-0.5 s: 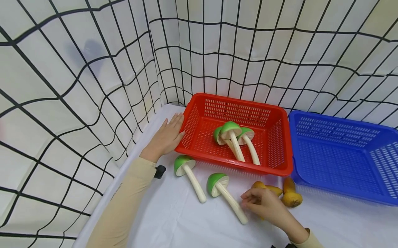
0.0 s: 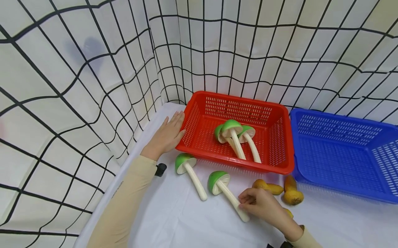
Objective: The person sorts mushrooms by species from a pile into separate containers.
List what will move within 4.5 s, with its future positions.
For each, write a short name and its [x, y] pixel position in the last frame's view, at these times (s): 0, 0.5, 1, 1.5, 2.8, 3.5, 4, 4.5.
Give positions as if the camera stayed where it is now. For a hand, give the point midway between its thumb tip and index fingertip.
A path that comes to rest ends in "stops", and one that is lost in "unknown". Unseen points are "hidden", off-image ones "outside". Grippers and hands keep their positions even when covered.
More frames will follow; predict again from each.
green-capped mushroom with long white stem: [227, 192] [226, 193] [226, 190] [229, 186] [231, 179] [239, 165] [244, 156] [247, 150]
right hand: [230, 202] [228, 209] [228, 203] [231, 201] [235, 197] [242, 184] [243, 175] [245, 168]

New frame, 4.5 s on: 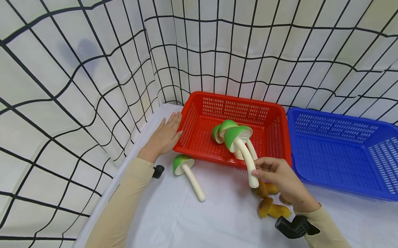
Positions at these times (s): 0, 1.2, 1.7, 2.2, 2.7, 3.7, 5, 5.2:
green-capped mushroom with long white stem: [244, 150] [254, 130] [256, 124] [254, 120] [250, 124] [250, 127] [260, 133] [260, 133]
right hand: [243, 168] [251, 147] [253, 141] [251, 136] [246, 135] [246, 140] [251, 140] [250, 142]

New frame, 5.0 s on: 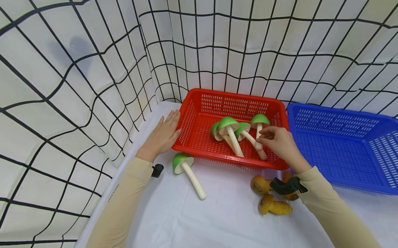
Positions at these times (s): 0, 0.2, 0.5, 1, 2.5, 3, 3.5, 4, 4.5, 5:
green-capped mushroom with long white stem: [190, 173] [190, 173] [190, 173] [190, 173] [190, 173] [189, 174] [191, 175] [190, 174] [191, 168] [199, 150]
right hand: [251, 137] [250, 139] [248, 142] [240, 153] [194, 186] [190, 191] [192, 191] [193, 191] [196, 188] [203, 171]

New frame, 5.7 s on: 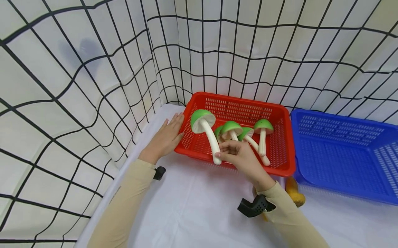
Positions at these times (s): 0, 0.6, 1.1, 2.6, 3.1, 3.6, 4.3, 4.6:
green-capped mushroom with long white stem: [208, 132] [212, 127] [213, 135] [213, 147] stops
right hand: [208, 152] [213, 145] [213, 148] [290, 160] unknown

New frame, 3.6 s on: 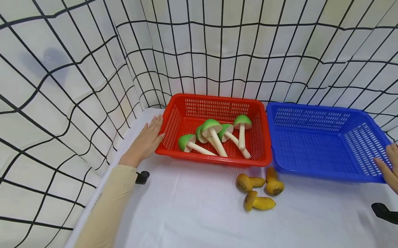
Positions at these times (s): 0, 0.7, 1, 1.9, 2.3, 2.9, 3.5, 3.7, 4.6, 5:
yellow mushroom with brown cap: [259, 203] [259, 203] [259, 203] [259, 203] [259, 203] [262, 204] [268, 203] [273, 199] [291, 159] [291, 153]
left hand: [156, 125] [149, 120] [197, 150] [246, 202] [245, 199] [246, 202] [252, 201] [256, 196] [273, 160] [276, 153]
right hand: [375, 151] [368, 151] stops

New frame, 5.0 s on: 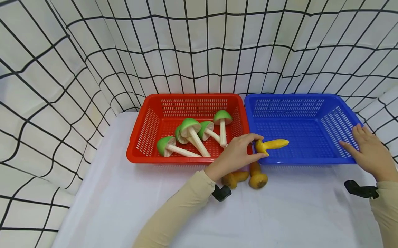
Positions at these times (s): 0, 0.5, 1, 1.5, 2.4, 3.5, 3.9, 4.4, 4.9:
yellow mushroom with brown cap: [235, 178] [235, 178] [235, 178] [235, 178] [235, 178] [237, 178] [238, 177] [240, 181] [247, 182]
left hand: [257, 147] [261, 144] [263, 145] [254, 141] [235, 181] [224, 178] [224, 179] [227, 183] [233, 185]

